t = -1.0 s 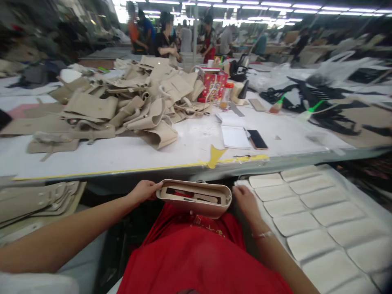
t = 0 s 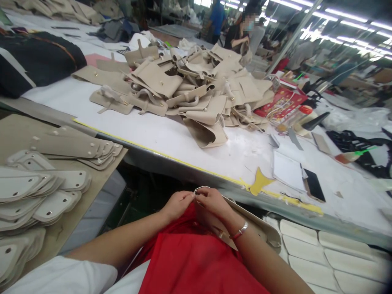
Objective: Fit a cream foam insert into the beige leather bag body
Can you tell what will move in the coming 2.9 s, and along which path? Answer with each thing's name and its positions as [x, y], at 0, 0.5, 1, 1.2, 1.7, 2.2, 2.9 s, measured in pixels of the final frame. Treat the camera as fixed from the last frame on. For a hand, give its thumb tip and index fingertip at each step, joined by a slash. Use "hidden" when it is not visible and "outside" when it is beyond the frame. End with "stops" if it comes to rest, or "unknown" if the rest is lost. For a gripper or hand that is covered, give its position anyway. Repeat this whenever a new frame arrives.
beige leather bag body: [245, 225] [247, 224] [248, 225] [249, 226] [244, 223] [237, 224] [234, 222]
left hand: [195, 195]/[197, 202] [194, 197]/[198, 201] [194, 195]/[195, 201] [193, 195]/[195, 200] [198, 198]/[200, 202] [208, 200]/[201, 206] [208, 193]/[197, 199]
right hand: [197, 198]/[193, 200] [199, 196]/[193, 200] [201, 196]/[195, 200] [201, 197]/[194, 201] [203, 207]/[197, 202] [272, 234]/[278, 241] [275, 246]/[271, 255]

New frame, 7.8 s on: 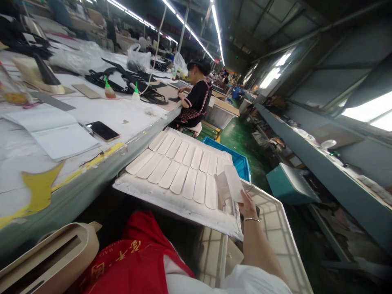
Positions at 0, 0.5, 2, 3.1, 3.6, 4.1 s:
beige leather bag body: [52, 260] [52, 260] [61, 270] [59, 264] [63, 261] [62, 263]
cream foam insert: [233, 184] [123, 167] outside outside outside outside
right hand: [239, 190]/[239, 191] [144, 177]/[142, 168] outside outside [68, 238]/[72, 225] [78, 223]/[61, 220]

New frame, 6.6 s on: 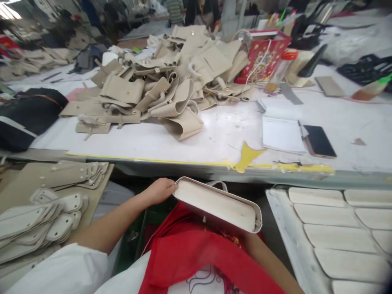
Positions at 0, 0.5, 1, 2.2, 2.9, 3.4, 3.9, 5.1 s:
beige leather bag body: [217, 211] [218, 211] [210, 209] [215, 210] [216, 210] [215, 211] [216, 209] [209, 205]
left hand: [179, 186]/[172, 195] [183, 188]/[175, 193] [179, 186]/[176, 189] [181, 180]/[176, 191] [182, 184]/[178, 190] [180, 184]/[176, 190] [186, 186]/[176, 188] [235, 253]/[237, 229]

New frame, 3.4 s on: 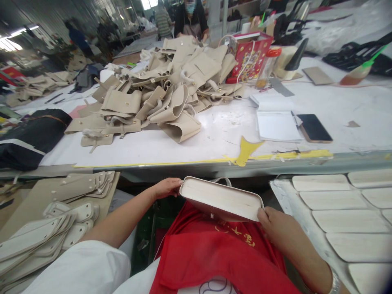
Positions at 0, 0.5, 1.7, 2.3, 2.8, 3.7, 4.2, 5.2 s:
beige leather bag body: [220, 204] [220, 201] [214, 199] [211, 199] [215, 200] [214, 199] [220, 210] [215, 200]
cream foam insert: [220, 199] [220, 196] [214, 197] [212, 196] [215, 197] [214, 196] [219, 201] [215, 199]
left hand: [184, 182]/[181, 188] [190, 183]/[180, 187] [243, 241]/[243, 219] [247, 240]/[245, 219] [182, 178]/[177, 182] [192, 184]/[183, 184] [228, 190]/[236, 193] [214, 189]/[218, 194]

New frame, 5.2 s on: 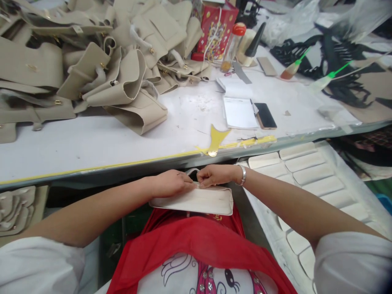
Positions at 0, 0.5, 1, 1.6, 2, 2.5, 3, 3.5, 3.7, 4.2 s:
beige leather bag body: [192, 202] [190, 201] [191, 205] [191, 205] [191, 204] [193, 200] [190, 199] [189, 198] [190, 195] [191, 194]
cream foam insert: [192, 200] [190, 199] [192, 199] [191, 200] [192, 199] [193, 196] [190, 195] [189, 194] [190, 192] [192, 190]
left hand: [190, 190]/[195, 193] [157, 188]/[164, 190] [164, 190]/[165, 189] [196, 218]/[198, 215] [199, 216]/[201, 214] [201, 209]/[198, 205] [200, 211]/[195, 208] [199, 207]/[195, 206] [199, 205]/[196, 201] [183, 199]/[181, 199]
right hand: [201, 189]/[207, 185] [169, 186]/[174, 181] [208, 190]/[215, 187] [223, 225]/[218, 222] [222, 219]/[218, 219] [222, 212]/[232, 213] [219, 211]/[223, 222] [210, 207]/[204, 214] [207, 205]/[202, 212] [194, 200]/[189, 207]

